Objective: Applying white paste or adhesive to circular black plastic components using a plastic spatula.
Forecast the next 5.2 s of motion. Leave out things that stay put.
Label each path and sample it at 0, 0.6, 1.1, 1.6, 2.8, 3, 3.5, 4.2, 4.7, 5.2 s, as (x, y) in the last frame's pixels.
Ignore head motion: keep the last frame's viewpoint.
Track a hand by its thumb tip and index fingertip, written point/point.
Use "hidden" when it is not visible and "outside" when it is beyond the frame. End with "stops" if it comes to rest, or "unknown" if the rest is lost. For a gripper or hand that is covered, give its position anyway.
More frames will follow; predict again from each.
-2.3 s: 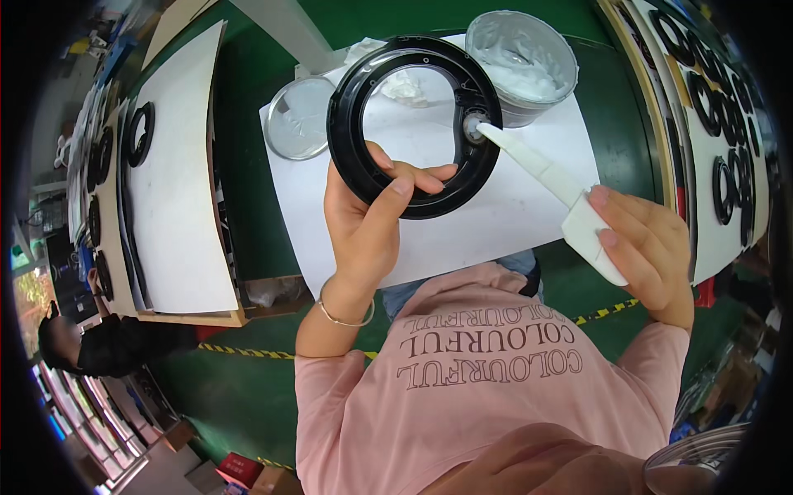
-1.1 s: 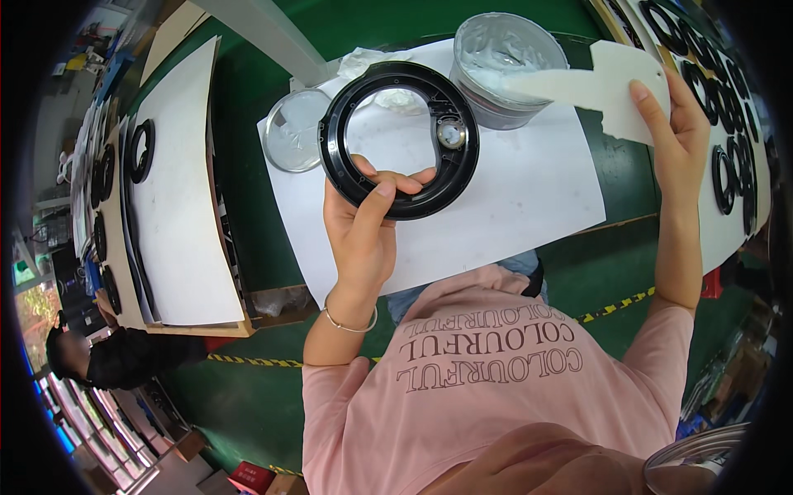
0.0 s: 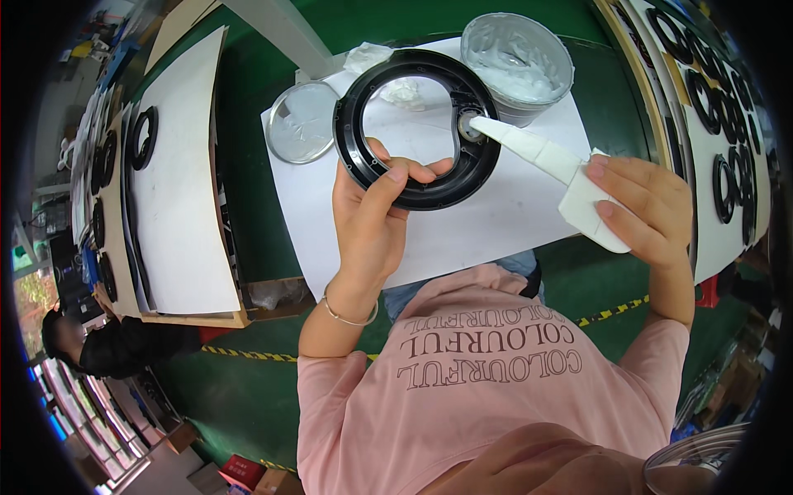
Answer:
black plastic ring: (418, 130) (411, 127) (417, 123) (403, 169) (418, 164) (396, 166) (383, 173) (358, 170) stops
white plastic spatula: (558, 170) (584, 103) (642, 140) (600, 75) (565, 141) (596, 162) (524, 31) (560, 49) (603, 153) (563, 152)
left hand: (397, 170)/(386, 152) (411, 178)/(396, 164) (387, 178)/(376, 158) (397, 200)/(388, 196) (371, 190)/(377, 163) (358, 199)/(360, 171) (353, 212)/(350, 191) (329, 206)/(329, 188) unknown
right hand: (602, 210)/(614, 202) (628, 128)/(622, 108) (671, 185)/(671, 169) (653, 64)/(640, 26) (606, 180)/(587, 166) (630, 205)/(616, 188) (564, 26)/(539, 10) (603, 51)/(576, 23) (635, 197)/(630, 173) (588, 205)/(575, 188)

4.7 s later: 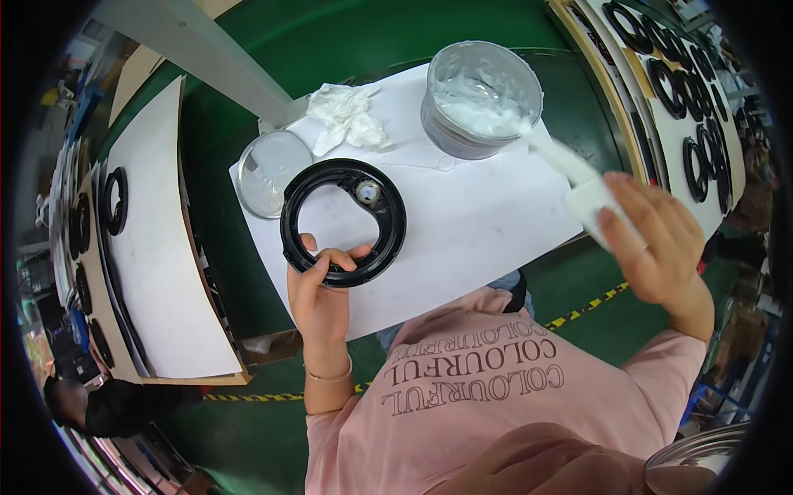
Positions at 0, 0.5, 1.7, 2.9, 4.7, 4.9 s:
white plastic spatula: (582, 182) (541, 179) (569, 83) (574, 190) (494, 73) (514, 79)
right hand: (615, 218)/(610, 201) (569, 226)/(556, 214) (613, 97)/(607, 68) (615, 237)/(610, 215) (521, 62)/(503, 50) (560, 80)/(557, 74)

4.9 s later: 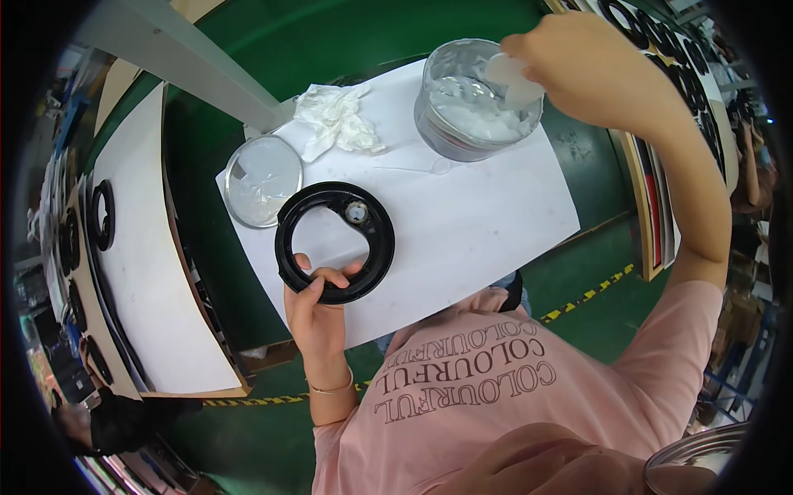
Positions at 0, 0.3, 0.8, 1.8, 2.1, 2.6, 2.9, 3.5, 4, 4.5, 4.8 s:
white plastic spatula: (512, 80) (544, 125) (562, 89) (529, 151) (545, 222) (503, 73) (529, 89) (541, 206) (481, 65) (478, 70) (469, 69)
right hand: (561, 82)/(557, 75) (585, 156)/(569, 128) (617, 125)/(606, 99) (579, 201)/(562, 176) (586, 266)/(585, 236) (523, 47)/(517, 38) (587, 94)/(590, 90) (580, 258)/(573, 227) (526, 59)/(512, 44) (521, 63)/(510, 52) (516, 62)/(506, 50)

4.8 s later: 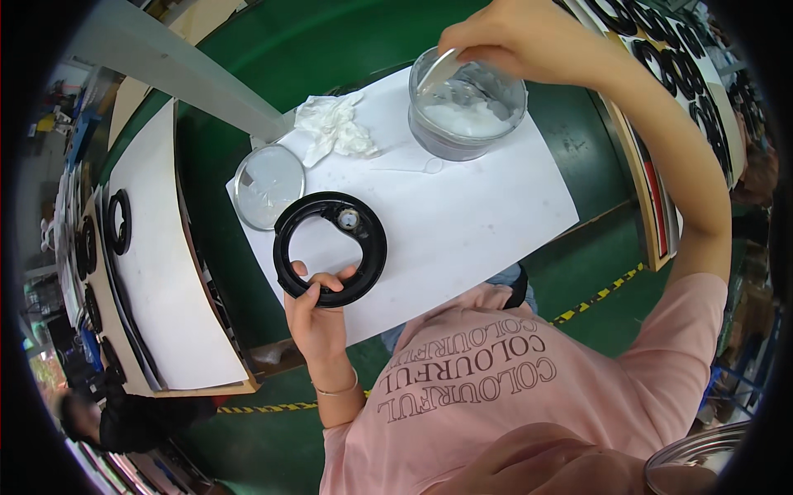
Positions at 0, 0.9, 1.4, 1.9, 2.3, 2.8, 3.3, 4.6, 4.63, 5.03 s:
black plastic ring: (330, 249) (337, 257) (337, 256) (337, 255) (334, 257) (353, 240) (407, 226) (383, 222) (383, 223) (370, 220)
white plastic spatula: (440, 69) (522, 121) (557, 176) (544, 111) (553, 185) (567, 113) (565, 154) (533, 188) (533, 184) (530, 125)
left hand: (311, 288)/(302, 264) (319, 295)/(309, 272) (320, 294)/(309, 268) (320, 295)/(309, 270) (317, 297)/(307, 272) (338, 281)/(331, 262) (350, 248)/(357, 227) (387, 271)/(374, 249) (390, 271)/(378, 252) (375, 261)/(362, 245)
right hand: (483, 56)/(473, 47) (577, 180)/(561, 149) (608, 223)/(601, 194) (579, 137)/(573, 120) (596, 211)/(584, 198) (602, 108)/(593, 73) (638, 150)/(631, 118) (592, 199)/(583, 185) (588, 193)/(579, 177) (583, 130)/(565, 111)

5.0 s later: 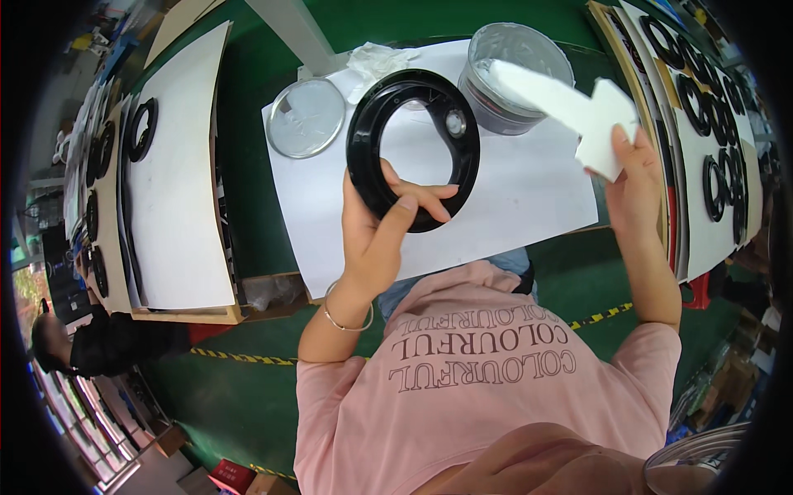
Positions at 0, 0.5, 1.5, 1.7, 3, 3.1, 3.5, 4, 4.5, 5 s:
black plastic ring: (414, 151) (406, 151) (424, 151) (422, 151) (444, 147) (460, 149) (466, 144) (678, 196) (738, 270) (743, 251)
white plastic spatula: (576, 114) (622, 158) (562, 180) (573, 172) (655, 166) (628, 166) (609, 143) (616, 54) (602, 49) (607, 49)
left hand: (408, 193)/(400, 173) (375, 188)/(376, 161) (410, 196)/(403, 170) (409, 196)/(402, 171) (411, 190)/(411, 158) (431, 193)/(429, 162) (446, 192)/(441, 162) (676, 200)/(669, 178) (719, 259)/(719, 251) (725, 246)/(727, 237)
right hand: (624, 128)/(610, 110) (650, 200)/(645, 182) (624, 205)/(608, 185) (635, 199)/(617, 179) (680, 208)/(681, 188) (672, 192)/(670, 166) (654, 160)/(645, 132) (627, 100)/(633, 83) (610, 81)/(618, 77) (609, 77)/(619, 71)

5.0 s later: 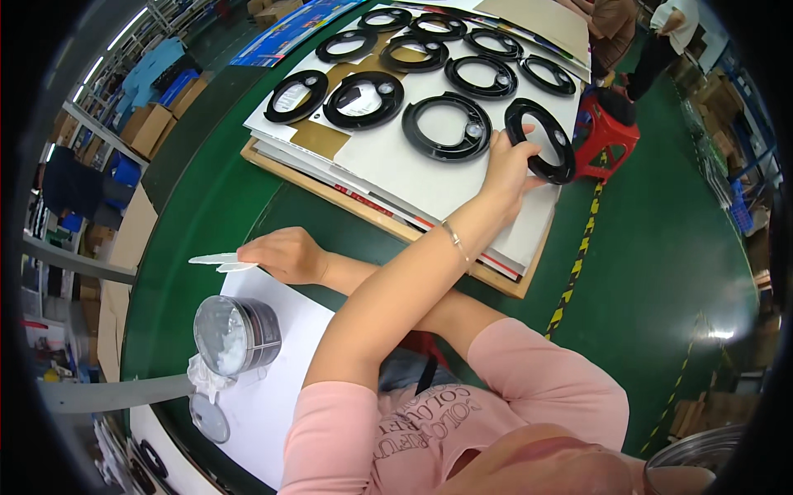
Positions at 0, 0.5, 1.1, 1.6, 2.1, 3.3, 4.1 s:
black plastic ring: (540, 141) (539, 138) (516, 142) (375, 250) stops
white plastic spatula: (224, 261) (222, 262) (218, 273) (229, 268) (272, 194) (203, 287) (231, 280)
black plastic ring: (154, 459) (154, 459) (154, 459) (154, 459) (154, 459) (162, 475) (239, 475)
left hand: (537, 147)/(534, 131) (531, 140)/(514, 136) (528, 176)/(530, 153) (520, 273)/(532, 249) (295, 430)/(287, 416) (160, 483)/(162, 483) (242, 475)/(245, 471)
right hand: (257, 258)/(245, 258) (254, 260)/(244, 259) (251, 265)/(242, 262) (260, 261)/(252, 259) (308, 201)/(312, 197) (182, 271)/(182, 231) (209, 267)/(216, 234)

